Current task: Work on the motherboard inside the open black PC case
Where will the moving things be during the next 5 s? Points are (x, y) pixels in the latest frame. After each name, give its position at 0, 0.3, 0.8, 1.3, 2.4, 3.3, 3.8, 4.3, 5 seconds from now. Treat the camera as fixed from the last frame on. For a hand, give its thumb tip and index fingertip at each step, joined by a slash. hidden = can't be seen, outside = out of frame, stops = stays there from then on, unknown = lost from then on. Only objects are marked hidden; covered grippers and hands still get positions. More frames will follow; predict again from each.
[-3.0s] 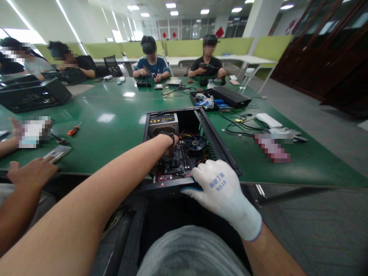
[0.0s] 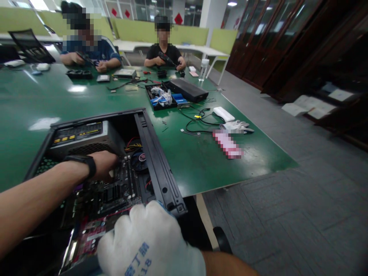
open black PC case: hidden (108, 180) (110, 180) (113, 178) (111, 121) (111, 173) (113, 187) (113, 188) (111, 189)
left hand: (106, 180)/(109, 172) (108, 182)/(110, 172) (115, 182)/(113, 170) (120, 179)/(118, 169) (62, 103)/(71, 107) (111, 163)/(110, 156) (108, 190)/(117, 168) stops

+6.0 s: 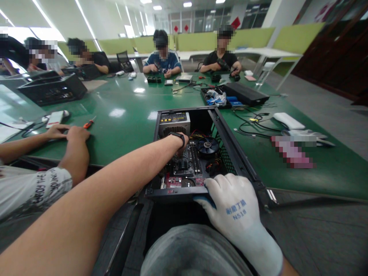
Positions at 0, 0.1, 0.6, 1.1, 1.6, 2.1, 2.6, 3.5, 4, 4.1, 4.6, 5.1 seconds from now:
open black PC case: (197, 153) (197, 153) (197, 152) (196, 152) (197, 152) (197, 152) (196, 151) (187, 109) (191, 132) (192, 139) (194, 149) (194, 149)
left hand: (177, 160)/(181, 149) (177, 160)/(180, 148) (178, 159)/(180, 148) (180, 159)/(181, 150) (181, 159)/(179, 151) (181, 158)/(181, 152) (197, 137)/(190, 139) (172, 102)/(171, 104) (190, 126)/(186, 123) (189, 135)/(186, 132) (182, 158)/(181, 147) (176, 157)/(180, 146)
right hand: (201, 197)/(208, 188) (201, 196)/(208, 188) (201, 196)/(208, 188) (201, 196)/(208, 187) (200, 196)/(208, 187) (200, 196)/(209, 188) (200, 191)/(209, 183) (188, 116)/(192, 110) (193, 151)/(200, 145) (195, 163)/(202, 156) (201, 189)/(206, 181) (200, 189)/(206, 180)

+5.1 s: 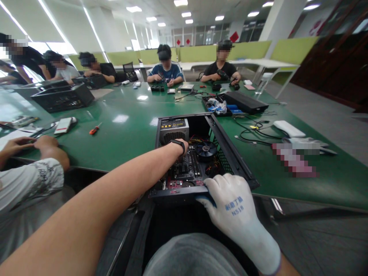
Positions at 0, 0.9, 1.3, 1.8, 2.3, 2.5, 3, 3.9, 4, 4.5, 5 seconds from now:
open black PC case: (195, 156) (196, 156) (195, 157) (196, 156) (196, 157) (195, 156) (194, 149) (187, 117) (186, 114) (192, 134) (194, 153)
left hand: (178, 163)/(181, 152) (181, 162)/(182, 151) (182, 163)/(182, 152) (183, 164)/(183, 152) (184, 163)/(182, 155) (187, 162)/(184, 153) (195, 132)/(190, 135) (180, 121)/(179, 127) (178, 121)/(177, 124) (186, 127)/(184, 123) (187, 157)/(185, 147)
right hand: (202, 197)/(207, 187) (202, 196)/(208, 187) (202, 195)/(207, 187) (201, 196)/(207, 187) (202, 197)/(207, 187) (201, 196)/(207, 186) (200, 179)/(207, 172) unknown

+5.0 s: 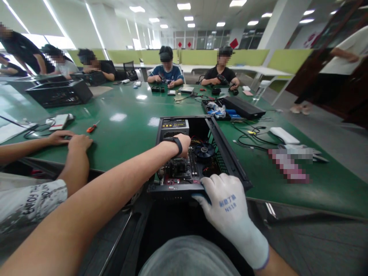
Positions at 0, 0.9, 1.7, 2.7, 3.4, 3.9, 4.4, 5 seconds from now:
open black PC case: (194, 156) (195, 158) (195, 158) (195, 158) (196, 158) (195, 159) (194, 151) (186, 114)
left hand: (186, 159)/(184, 150) (179, 165)/(181, 154) (181, 165)/(181, 156) (179, 164)/(180, 155) (179, 164)/(180, 154) (184, 163)/(184, 158) (197, 132)/(189, 139) (174, 124)/(172, 132)
right hand: (197, 193)/(205, 187) (198, 200)/(205, 191) (198, 199)/(205, 191) (199, 199)/(205, 192) (199, 199)/(206, 193) (198, 199)/(205, 192) (196, 180)/(204, 173) (189, 120)/(192, 115)

